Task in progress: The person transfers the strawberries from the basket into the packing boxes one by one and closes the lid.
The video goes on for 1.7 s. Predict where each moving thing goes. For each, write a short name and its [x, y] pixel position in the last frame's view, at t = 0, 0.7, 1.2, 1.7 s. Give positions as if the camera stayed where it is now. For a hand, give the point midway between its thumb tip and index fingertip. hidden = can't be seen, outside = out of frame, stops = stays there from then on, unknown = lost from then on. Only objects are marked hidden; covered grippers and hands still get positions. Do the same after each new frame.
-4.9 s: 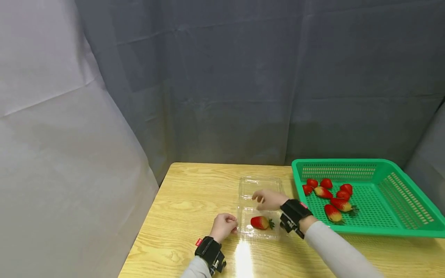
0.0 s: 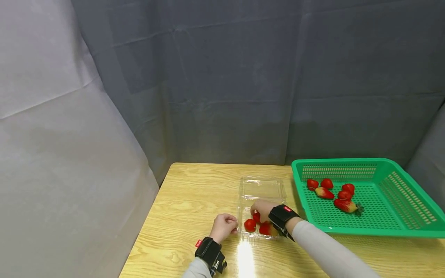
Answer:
large red-yellow strawberry: [324, 193] hidden hidden [317, 185]
right hand: [263, 216] [308, 164] unknown

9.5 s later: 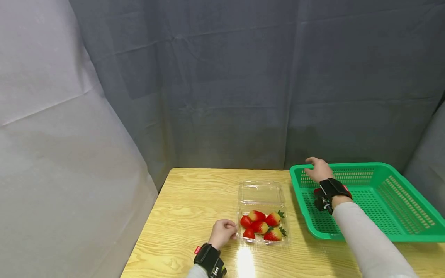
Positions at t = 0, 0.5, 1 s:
small red strawberry: [317, 192] [318, 193] [315, 182]
right hand: [307, 166] [320, 191] [317, 185]

